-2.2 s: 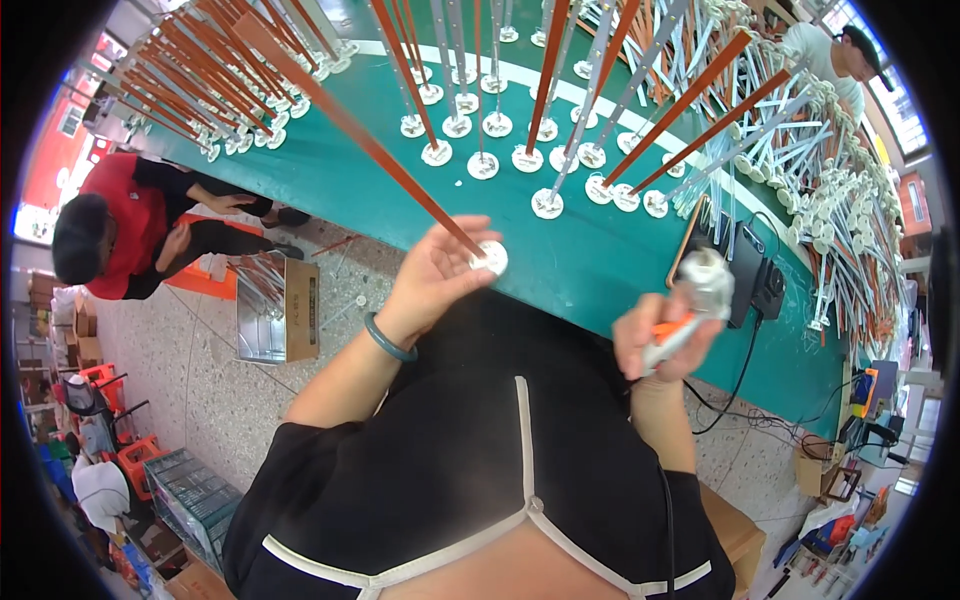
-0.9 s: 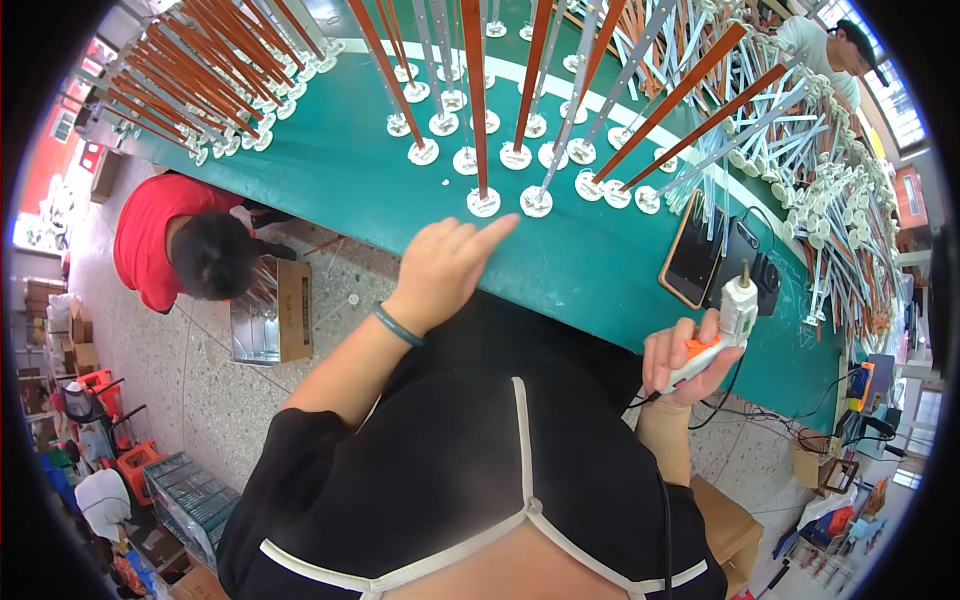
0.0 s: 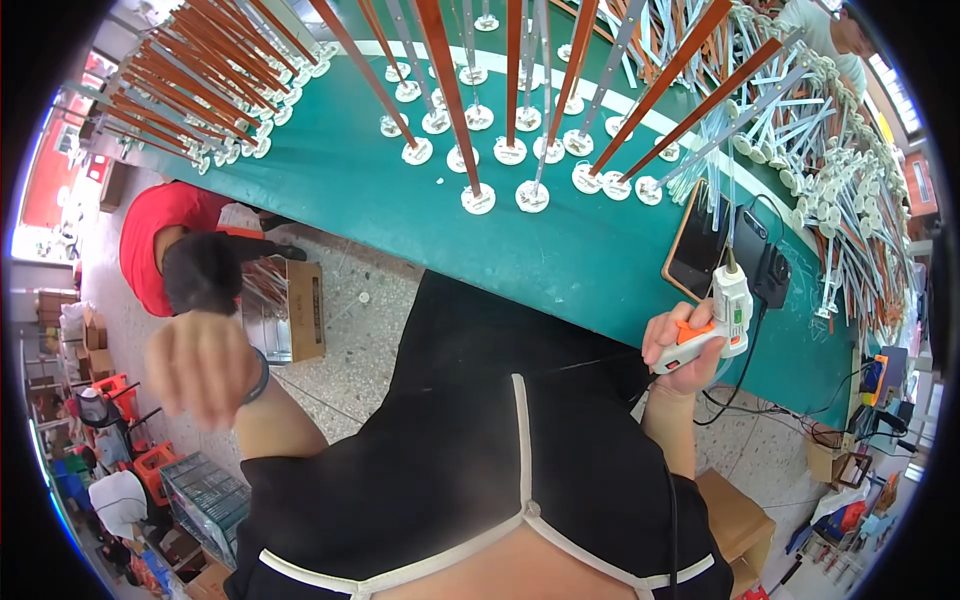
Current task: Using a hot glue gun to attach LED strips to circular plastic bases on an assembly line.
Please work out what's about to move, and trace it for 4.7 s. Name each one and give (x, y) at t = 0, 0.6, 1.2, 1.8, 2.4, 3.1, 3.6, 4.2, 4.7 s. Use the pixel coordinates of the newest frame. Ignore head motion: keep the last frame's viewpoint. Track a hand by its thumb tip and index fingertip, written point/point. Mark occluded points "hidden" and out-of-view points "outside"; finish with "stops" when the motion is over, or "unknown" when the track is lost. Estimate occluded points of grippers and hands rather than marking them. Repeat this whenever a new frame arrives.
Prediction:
white and orange hot glue gun: (723, 318) (696, 315) (692, 320) (665, 301) (695, 283) (683, 290) (681, 285) stops
left hand: (163, 404)/(176, 401) (348, 306)/(350, 306) (259, 270)/(270, 274) (568, 338)/(586, 295) (285, 394)/(286, 401) (286, 207)/(285, 191) (402, 465)/(404, 452) (261, 188)/(247, 176) (262, 148)/(260, 149)
right hand: (727, 343)/(695, 322) (688, 337)/(665, 317) (684, 341)/(661, 322) (660, 325)/(622, 295) (694, 300)/(664, 281) (672, 300)/(652, 287) (671, 299)/(654, 287) (665, 299)/(650, 287) (663, 294)/(647, 283)

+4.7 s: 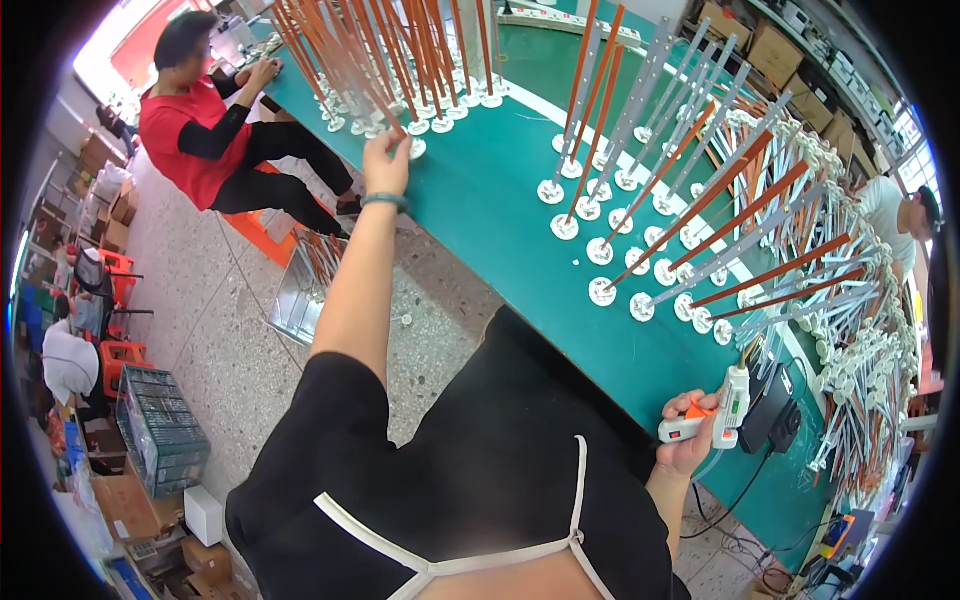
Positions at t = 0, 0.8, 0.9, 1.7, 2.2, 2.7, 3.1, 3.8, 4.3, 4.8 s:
white and orange hot glue gun: (725, 412) (651, 419) (648, 421) (639, 416) stops
orange LED strip on round white base: (372, 87) (587, 234) (615, 243) (690, 283) (636, 266) (482, 365) (524, 286) (697, 293) (644, 275) (653, 278)
left hand: (408, 141)/(403, 141) (559, 349)/(565, 310) (567, 353)/(573, 314) (583, 375)/(594, 337) (580, 374)/(593, 336) (579, 388)/(601, 349) (580, 381)/(602, 343) (585, 379)/(598, 337) stops
right hand: (714, 416)/(703, 405) (632, 450)/(628, 422) (626, 449)/(624, 419) (619, 439)/(615, 416) (619, 439)/(617, 424) (619, 444)/(616, 429) (621, 442)/(618, 431) stops

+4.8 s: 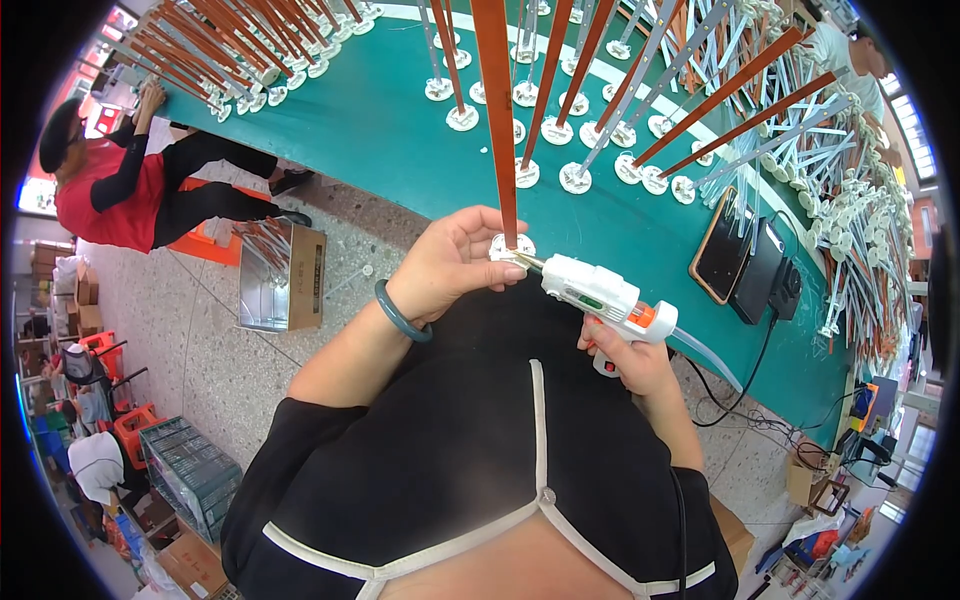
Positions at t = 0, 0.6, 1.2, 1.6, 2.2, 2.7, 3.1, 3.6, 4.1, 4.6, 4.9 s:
white and orange hot glue gun: (605, 298) (608, 294) (688, 271) (704, 278) (701, 271) (700, 272) (702, 272) (703, 282) (702, 304) (725, 251) (749, 265)
orange LED strip on round white base: (499, 112) (444, 121) (294, 119) (443, 27) (404, 35) (404, 35) (404, 35) (404, 35) (313, 73) (726, 201) (728, 190)
left hand: (514, 269)/(523, 226) (514, 275)/(525, 233) (448, 186)/(439, 154) (432, 126)/(418, 104) (413, 143)/(398, 116) (399, 134)/(394, 135) (393, 166)/(378, 136) (374, 145)/(370, 121) (373, 136)/(378, 125) (581, 259)/(584, 247) (602, 267)/(617, 243)
right hand: (588, 332)/(585, 319) (596, 323)/(587, 317) (712, 298)/(655, 294) (721, 300)/(677, 290) (717, 297)/(673, 286) (713, 296)/(673, 287) (710, 297)/(673, 288) (700, 312)/(672, 292) (662, 336)/(669, 305) (615, 270)/(669, 202) (647, 259)/(693, 219)

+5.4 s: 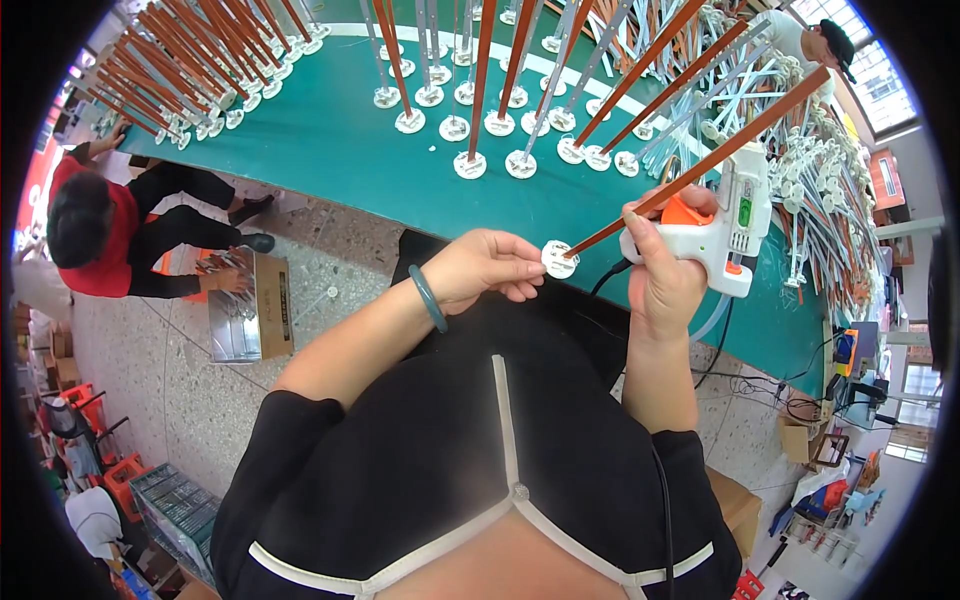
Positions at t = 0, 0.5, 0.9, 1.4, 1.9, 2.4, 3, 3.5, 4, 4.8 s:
white and orange hot glue gun: (730, 225) (750, 217) (714, 199) (702, 234) (729, 278) (689, 289) (682, 295) (685, 295) (693, 298) (689, 304)
orange LED strip on round white base: (693, 171) (721, 161) (691, 134) (681, 169) (648, 103) (669, 106) (656, 100) (637, 100) (677, 101) (693, 128)
left hand: (536, 264)/(542, 264) (345, 297)/(341, 298) (404, 286)/(415, 262) (582, 236)/(583, 209) (580, 196)/(576, 172) (591, 191)/(584, 164) (596, 167)/(596, 162) (593, 168)/(593, 164) (613, 175)/(612, 165) (301, 101)/(294, 95)
right hand: (628, 225)/(680, 188) (676, 190)/(717, 179) (630, 176)/(667, 161) (627, 213)/(660, 199) (674, 258)/(700, 249) (630, 288)/(659, 274) (624, 290)/(651, 274) (627, 291)/(654, 275) (630, 288)/(659, 276) (643, 306)/(655, 291)

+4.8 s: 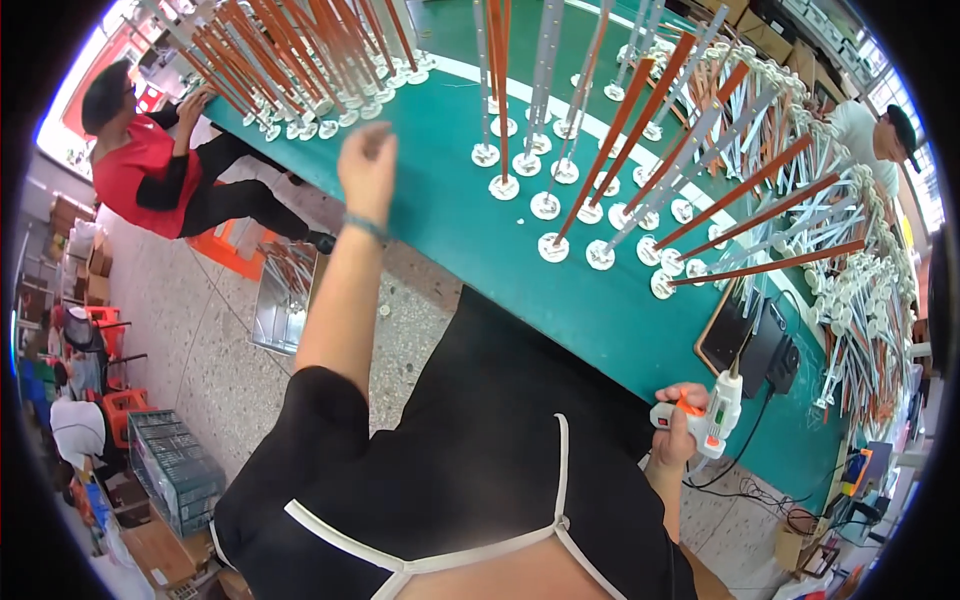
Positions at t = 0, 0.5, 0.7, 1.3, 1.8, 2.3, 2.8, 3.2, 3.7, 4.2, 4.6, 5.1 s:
white and orange hot glue gun: (717, 414) (700, 410) (702, 408) (622, 368) (579, 369) (573, 375) (576, 377) (579, 373) (578, 372) (578, 373) (588, 363) (582, 360)
orange LED strip on round white base: hidden (346, 40) (328, 69) (447, 168) (515, 187) (527, 190) (466, 192) (400, 194) (389, 195) (428, 191) (441, 189) (462, 191)
left hand: (393, 136)/(387, 128) (366, 99)/(354, 99) (371, 111)/(366, 112) (480, 308)/(481, 260) (504, 344)/(503, 290) (500, 348)/(501, 287) (498, 348)/(502, 284) (501, 348)/(506, 278) stops
right hand: (675, 408)/(689, 396) (662, 405)/(670, 397) (663, 403)/(671, 394) (596, 400)/(598, 357) (563, 400)/(560, 368) (557, 403)/(556, 374) (557, 403)/(562, 384) (557, 404)/(561, 374) (556, 402)/(564, 377) (555, 404)/(561, 375) (571, 391)/(564, 357) (564, 390)/(558, 356)

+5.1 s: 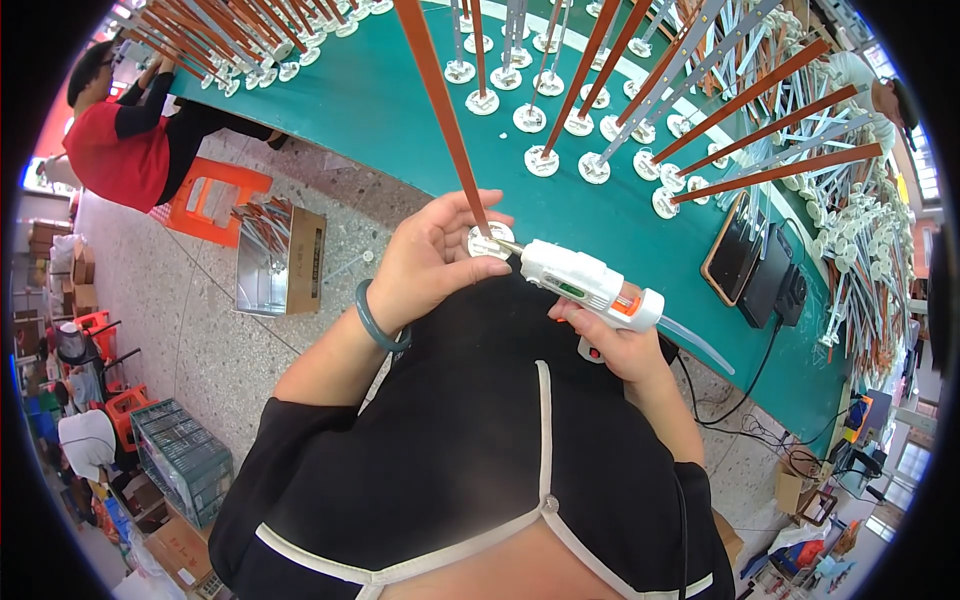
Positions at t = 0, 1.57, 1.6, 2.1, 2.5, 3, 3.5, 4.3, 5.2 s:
white and orange hot glue gun: (588, 285) (665, 288) (665, 287) (664, 286) (663, 288) (660, 287) (594, 281) (580, 274) (575, 269)
orange LED strip on round white base: (442, 108) outside outside (442, 11) stops
orange LED strip on round white base: hidden outside outside outside outside (298, 19) (381, 70) (556, 70) (388, 80)
left hand: (500, 267)/(497, 197) (441, 109)/(411, 58) (441, 108)/(413, 58) (432, 85)/(414, 49) outside (330, 64)/(342, 61) (446, 223)/(429, 147) (499, 262)/(487, 151) (492, 257)/(477, 135)
right hand: (571, 319)/(561, 281) (650, 305)/(632, 294) (650, 304)/(632, 293) (646, 305)/(633, 293) (649, 307)/(631, 295) (647, 308)/(627, 294) (574, 314)/(566, 285) (558, 305)/(554, 278) (551, 301)/(554, 283)

